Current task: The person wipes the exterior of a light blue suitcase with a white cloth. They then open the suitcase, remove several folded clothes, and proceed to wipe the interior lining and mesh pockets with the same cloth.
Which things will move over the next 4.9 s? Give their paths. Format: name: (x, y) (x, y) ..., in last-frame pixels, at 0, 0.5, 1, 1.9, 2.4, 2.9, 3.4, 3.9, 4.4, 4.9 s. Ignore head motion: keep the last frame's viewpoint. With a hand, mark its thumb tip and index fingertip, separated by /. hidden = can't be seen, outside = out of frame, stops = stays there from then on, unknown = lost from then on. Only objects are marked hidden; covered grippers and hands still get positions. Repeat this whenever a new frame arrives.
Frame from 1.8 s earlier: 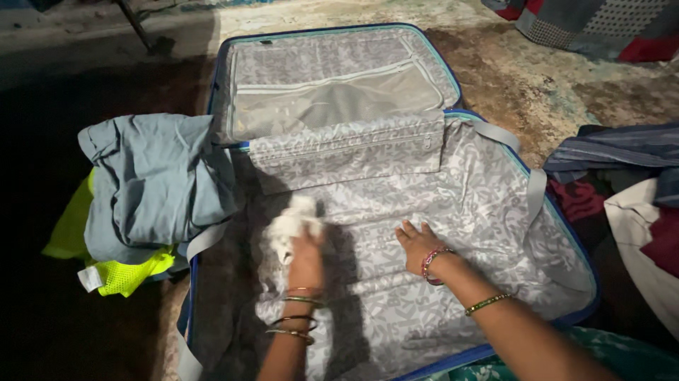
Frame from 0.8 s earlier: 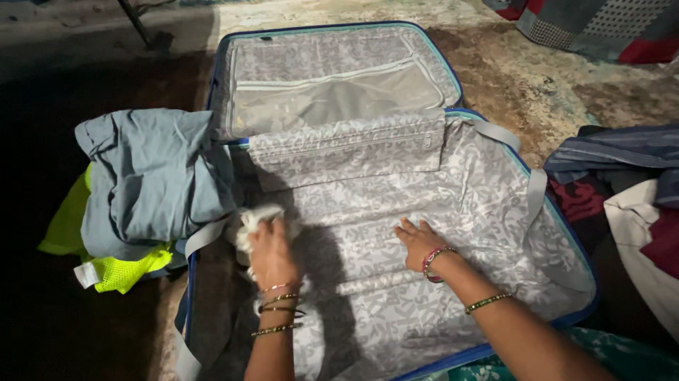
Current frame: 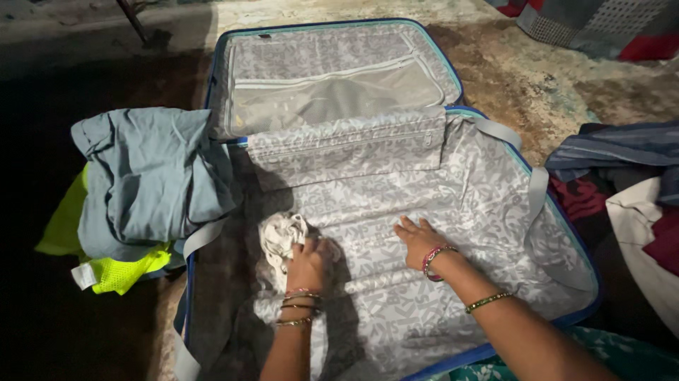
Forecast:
white cloth: (286, 239) (258, 223) (264, 231) (268, 243) (286, 251) (382, 217) (378, 187) (461, 163) (431, 180) (497, 137)
left hand: (320, 259)/(321, 237) (270, 235)/(263, 220) (269, 254)/(260, 237) (288, 246)/(271, 236) (314, 256)/(302, 243) (361, 202)/(372, 207) (374, 213)/(374, 196) (371, 209)/(368, 193) stops
right hand: (414, 252)/(393, 224) (415, 253)/(396, 225) (418, 252)/(399, 225) (414, 251)/(396, 224) (412, 253)/(395, 226) (380, 223)/(378, 195) (409, 181)/(393, 172) (505, 122)/(508, 111) (398, 217)/(390, 190) (535, 110)/(540, 94)

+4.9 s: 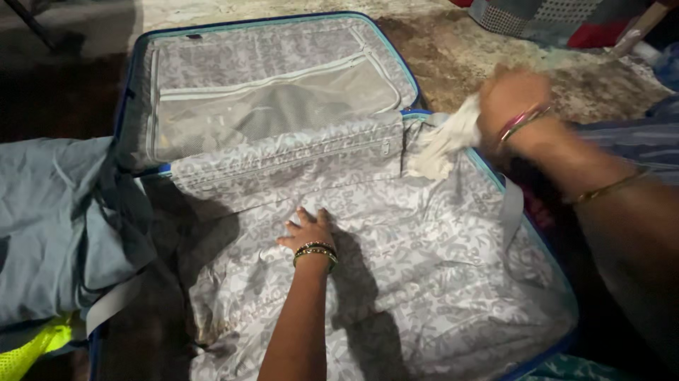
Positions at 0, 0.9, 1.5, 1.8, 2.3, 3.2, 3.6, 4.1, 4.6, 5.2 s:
white cloth: (450, 138) (376, 185) (452, 101) (420, 240) (419, 142) (391, 236) (409, 162) (395, 200) (335, 198) (510, 187)
left hand: (323, 230)/(320, 207) (376, 166)/(367, 147) (356, 247)/(355, 226) (354, 250)/(360, 225) (346, 251)/(354, 229) (308, 250)/(303, 251) (293, 249)/(295, 235) (292, 276)/(293, 279) (304, 308)/(299, 279) (278, 327)/(288, 279)
right hand: (486, 107)/(490, 89) (392, 191)/(382, 174) (463, 131)/(459, 105) (434, 222)/(428, 220) (446, 150)/(435, 137) (413, 211)/(402, 198) (436, 160)/(441, 130) (423, 189)/(410, 168) (365, 206)/(357, 178) (527, 127)/(529, 112)

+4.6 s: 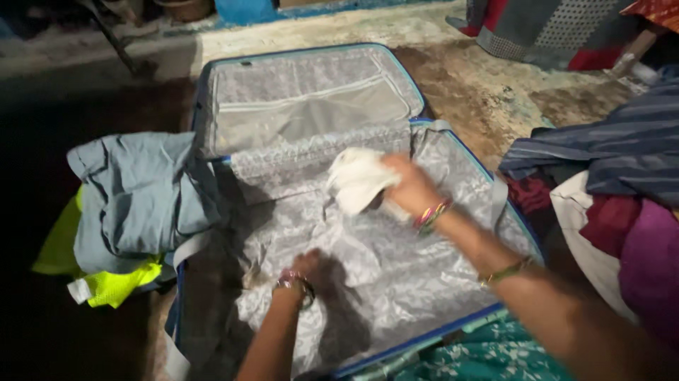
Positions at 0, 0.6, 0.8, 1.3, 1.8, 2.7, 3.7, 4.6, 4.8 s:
white cloth: (361, 180) (502, 175) (439, 131) (476, 111) (475, 180) (413, 157) (458, 101) (376, 173) (419, 222)
left hand: (331, 279)/(327, 256) (310, 291)/(319, 254) (328, 279)/(328, 256) (351, 278)/(348, 244) (367, 283)/(360, 242) (391, 273)/(392, 263) (363, 242)/(361, 233) (350, 246)/(347, 236) (347, 253)/(347, 243)
right hand: (383, 187)/(378, 164) (512, 127)/(514, 115) (457, 156)/(461, 138) (496, 137)/(494, 127) (485, 149)/(496, 144) (417, 192)/(413, 175) (474, 104)/(483, 72) (397, 201)/(389, 177) (438, 187)/(435, 183)

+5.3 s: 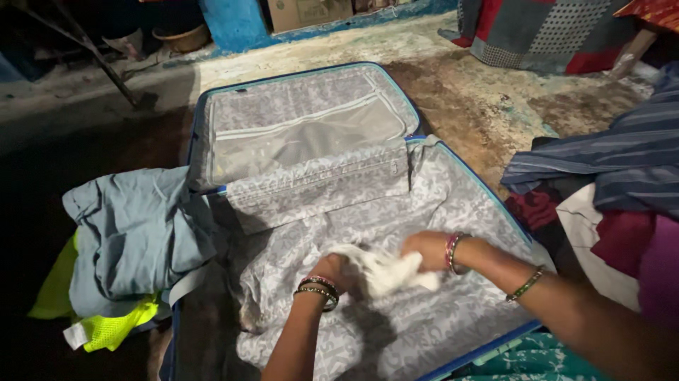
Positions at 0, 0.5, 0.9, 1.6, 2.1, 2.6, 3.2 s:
white cloth: (384, 270) (399, 125) (329, 222) (338, 220) (235, 229) (239, 222) (269, 207)
folded grey-blue garment: (141, 239) (141, 239) (141, 239) (141, 239) (125, 235) (80, 235) (115, 254)
left hand: (358, 277)/(342, 260) (362, 227)/(351, 220) (317, 202)/(324, 202) (302, 233)/(291, 209) (192, 234)/(124, 198) (92, 251)/(59, 216) (222, 263)/(220, 233)
right hand: (416, 269)/(407, 263) (406, 162)/(408, 129) (340, 246)/(332, 192) (344, 217)/(338, 194) (245, 224)/(234, 198) (245, 216)/(240, 192) (275, 203)/(271, 181)

